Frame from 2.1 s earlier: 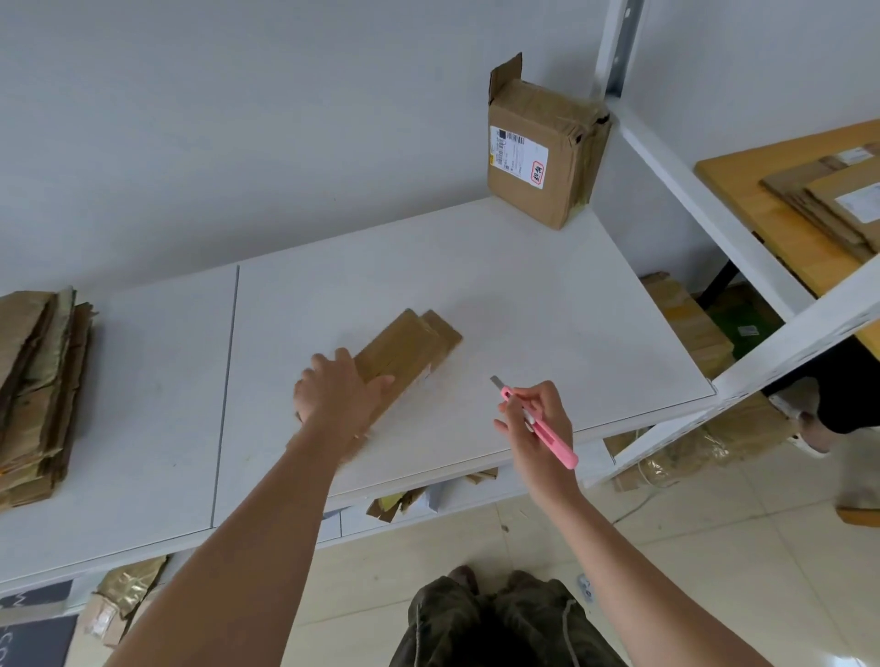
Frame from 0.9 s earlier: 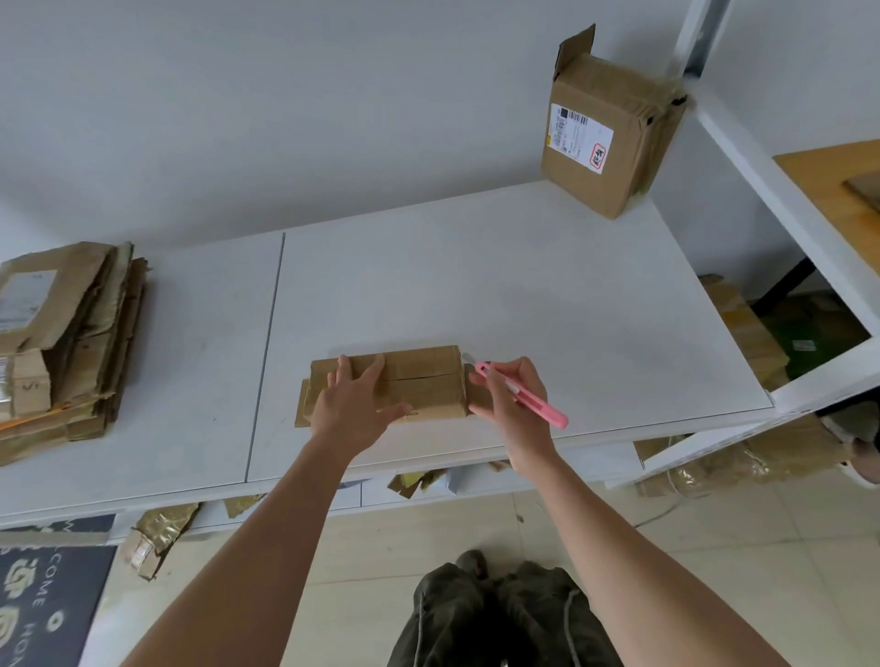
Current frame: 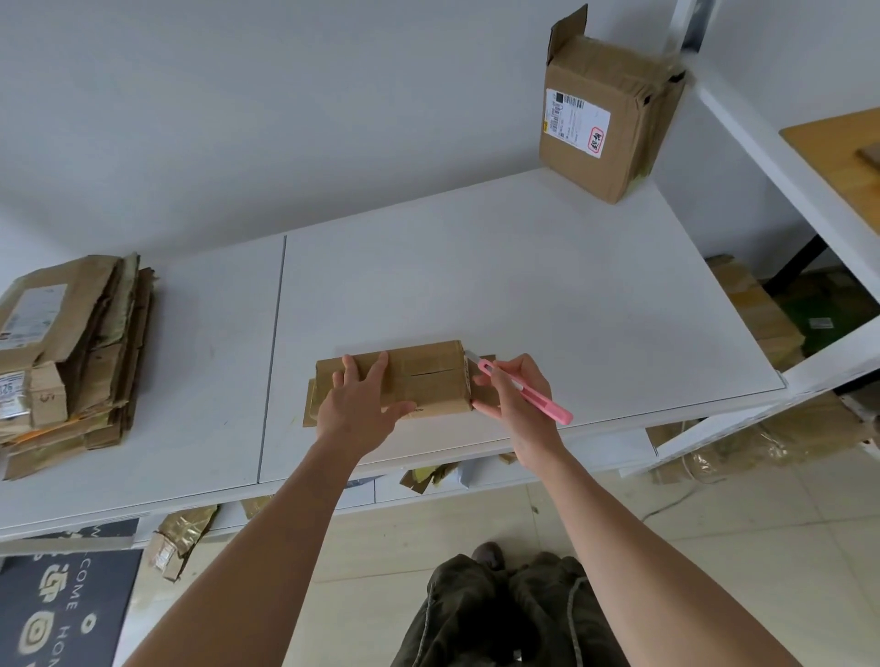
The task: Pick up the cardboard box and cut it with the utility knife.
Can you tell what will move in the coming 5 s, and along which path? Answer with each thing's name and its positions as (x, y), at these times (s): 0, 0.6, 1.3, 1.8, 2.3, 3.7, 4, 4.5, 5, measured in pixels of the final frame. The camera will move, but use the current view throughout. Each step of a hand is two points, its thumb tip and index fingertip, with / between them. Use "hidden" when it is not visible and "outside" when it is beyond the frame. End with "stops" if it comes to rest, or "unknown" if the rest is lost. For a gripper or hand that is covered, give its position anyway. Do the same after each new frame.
small narrow cardboard box: (395, 381) (394, 384) (368, 395) (321, 424) (319, 425) (328, 410) (306, 389) (352, 385) (352, 380)
pink utility knife: (525, 391) (531, 428) (546, 379) (538, 368) stops
left hand: (414, 399)/(383, 349) (408, 398)/(383, 345) (381, 396)/(351, 366) (321, 416)/(290, 428) (317, 425)/(302, 425) (302, 419)/(312, 419) (287, 431)/(280, 415) (312, 412)/(281, 389) (293, 414)/(292, 379)
right hand: (488, 367)/(495, 377) (491, 404)/(496, 410) (557, 372)/(546, 347) (344, 406)/(348, 381) (330, 413)/(323, 378) (362, 418)/(359, 367) (367, 371)/(356, 332) (407, 365)/(398, 332) (418, 376)/(405, 335)

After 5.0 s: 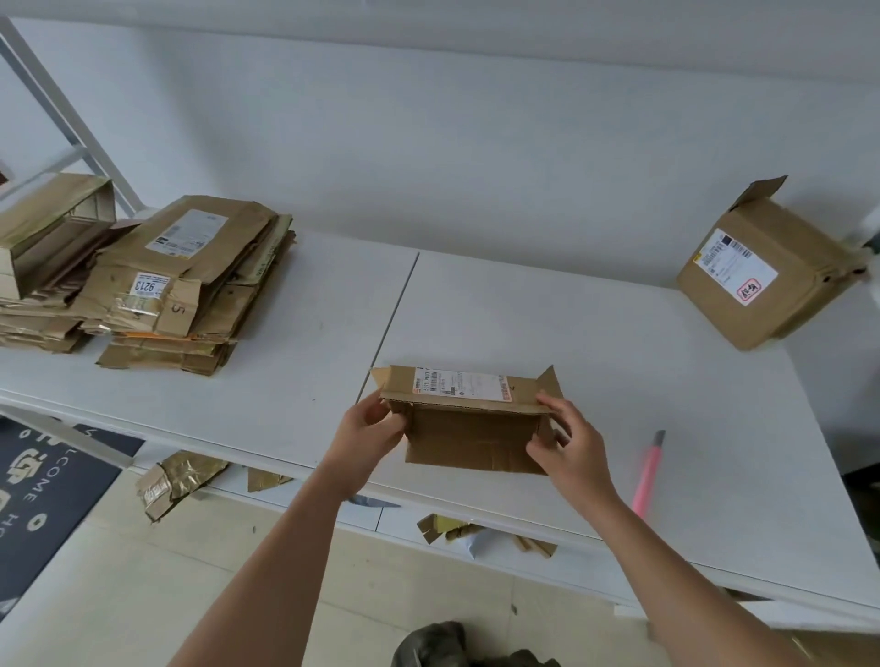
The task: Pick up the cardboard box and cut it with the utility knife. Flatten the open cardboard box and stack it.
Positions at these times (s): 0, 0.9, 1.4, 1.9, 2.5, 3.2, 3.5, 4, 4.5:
small narrow cardboard box: (467, 415) (456, 450) (460, 460) (334, 359) outside (19, 225) (70, 256) (74, 267) outside
left hand: (400, 423)/(413, 391) (398, 451)/(385, 410) (385, 457)/(346, 448) (239, 404)/(230, 401) outside outside (36, 281)/(45, 259) (35, 283)/(49, 264) outside
right hand: (529, 439)/(534, 395) (478, 453)/(494, 417) (478, 462)/(487, 414) (351, 370)/(397, 315) outside/(17, 213) (39, 221)/(70, 204) (82, 249)/(105, 237) (73, 257)/(105, 235) (18, 240)/(41, 203)

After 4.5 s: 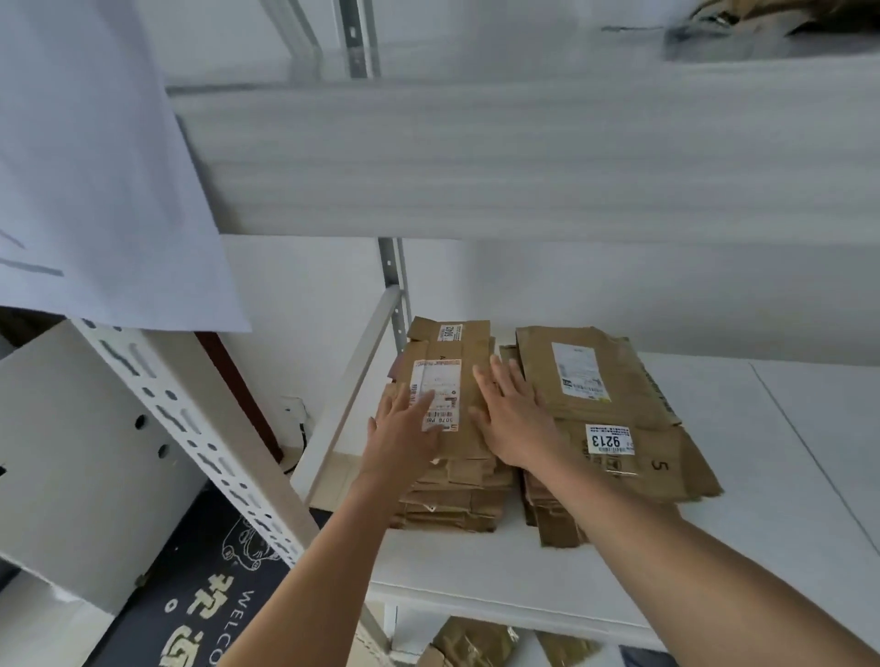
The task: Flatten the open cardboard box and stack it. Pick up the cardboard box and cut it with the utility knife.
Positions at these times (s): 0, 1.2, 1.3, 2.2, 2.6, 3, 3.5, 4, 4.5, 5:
small narrow cardboard box: (443, 385) hidden hidden hidden hidden hidden hidden hidden outside outside
left hand: (439, 420)/(432, 384) outside outside outside outside outside outside outside outside outside
right hand: (469, 404)/(477, 359) outside outside outside outside outside outside outside outside outside

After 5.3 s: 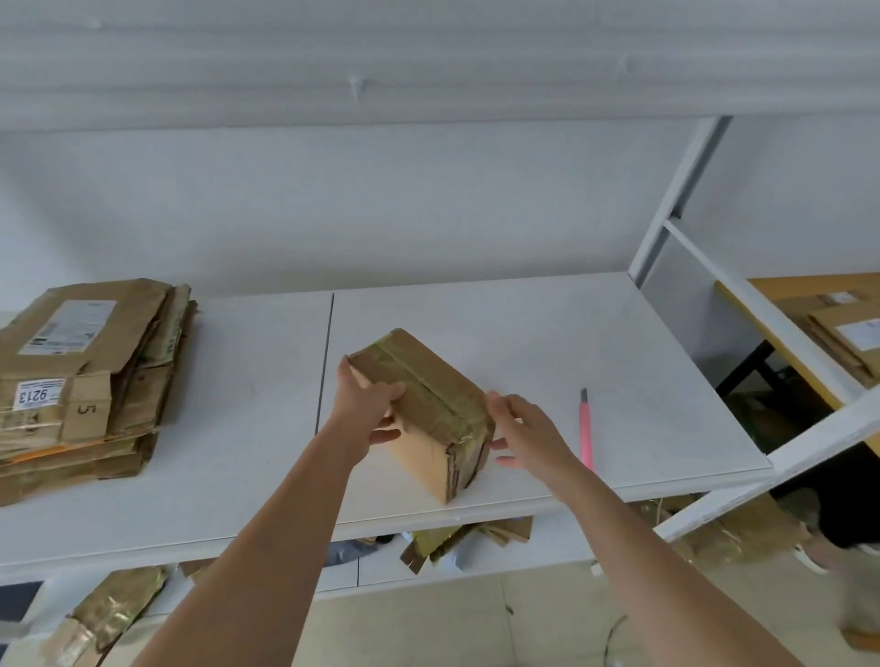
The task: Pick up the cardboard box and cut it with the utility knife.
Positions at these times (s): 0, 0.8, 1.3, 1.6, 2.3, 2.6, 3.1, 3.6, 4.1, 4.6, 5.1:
pink utility knife: (586, 432) (534, 364) (446, 342) (445, 341) (435, 346) (439, 340) (454, 356) (520, 397) (574, 453) (495, 390) (530, 412)
larger taped cardboard box with red-stamped label: (421, 413) (432, 408) (428, 412) (425, 412) (426, 414) (429, 412) (430, 413) (427, 411) (432, 410) (399, 426) (400, 390)
left hand: (402, 388)/(354, 356) (402, 385)/(362, 375) (401, 377)/(354, 345) (402, 376)/(356, 346) (397, 373)/(352, 347) (397, 374)/(352, 348) (399, 375)/(352, 348) (399, 371)/(354, 342) (392, 379)/(366, 336) (367, 401)/(324, 384) (371, 381)/(322, 369)
right hand: (483, 395)/(484, 411) (521, 356)/(524, 354) (402, 337)/(410, 343) (402, 334)/(408, 338) (395, 339)/(402, 342) (403, 340)/(410, 344) (412, 362)/(421, 365) (467, 406)/(481, 413) (521, 419)/(526, 426) (474, 358)/(466, 365) (517, 377)/(500, 384)

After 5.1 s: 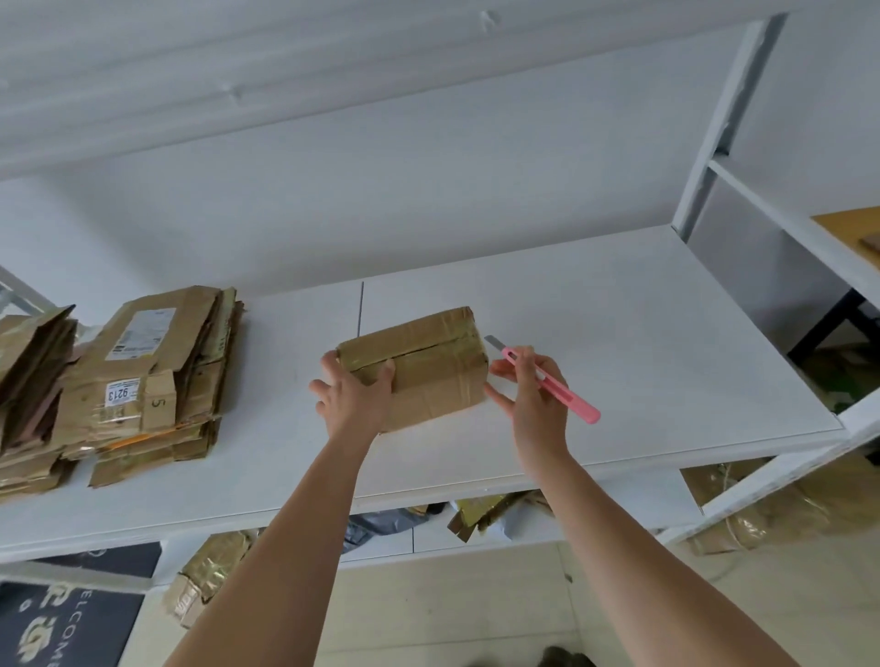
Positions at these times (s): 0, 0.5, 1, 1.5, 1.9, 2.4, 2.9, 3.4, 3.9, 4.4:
pink utility knife: (547, 382) (522, 359) (530, 371) (511, 373) (507, 372) (514, 391) (519, 403) (523, 417) (495, 406) (497, 414)
larger taped cardboard box with red-stamped label: (413, 369) (406, 384) (397, 389) (395, 388) (395, 389) (395, 389) (393, 392) (387, 404) (381, 408) (380, 407)
left hand: (386, 362)/(341, 354) (388, 361)/(346, 350) (395, 369)/(374, 337) (405, 373)/(377, 338) (408, 380)/(376, 337) (410, 377)/(374, 337) (410, 379)/(374, 340) (381, 364)/(333, 337) (382, 368)/(360, 365) (402, 400)/(381, 346)
right hand: (522, 348)/(508, 357) (490, 326)/(483, 340) (498, 348)/(490, 357) (477, 353)/(477, 357) (475, 352)/(472, 356) (479, 370)/(483, 380) (481, 387)/(488, 396) (493, 384)/(492, 386) (465, 378)/(466, 380) (465, 383)/(465, 387)

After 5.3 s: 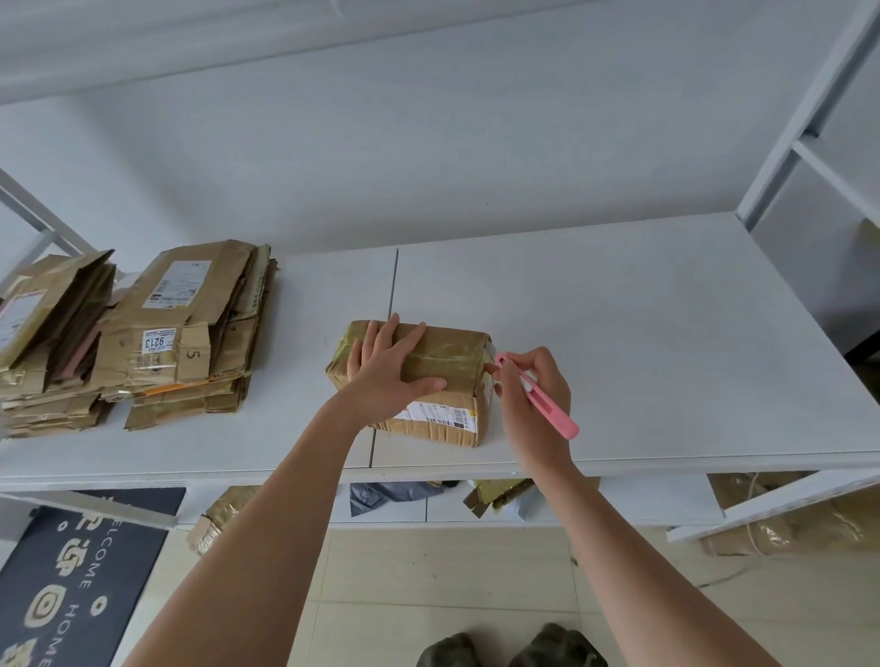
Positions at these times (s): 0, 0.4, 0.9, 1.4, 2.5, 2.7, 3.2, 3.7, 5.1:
pink utility knife: (536, 395) (530, 411) (534, 420) (541, 432) (623, 381) stops
larger taped cardboard box with red-stamped label: (415, 381) (415, 381) (417, 382) (420, 381) (423, 373) (410, 377) (362, 380) (355, 383) (390, 373)
left hand: (444, 379)/(424, 319) (443, 377)/(421, 320) (442, 376)/(421, 319) (443, 374)/(419, 317) (448, 374)/(423, 316) (402, 354)/(375, 303) (347, 355)/(315, 343) (341, 361)/(312, 347) (349, 431)/(339, 389)
right hand: (507, 360)/(508, 370) (501, 384)/(506, 399) (499, 390)/(508, 409) (503, 402)/(512, 422) (495, 313)/(485, 289) (433, 341)/(419, 320) (359, 363)/(375, 323) (363, 338)/(380, 365) (410, 363)/(434, 372)

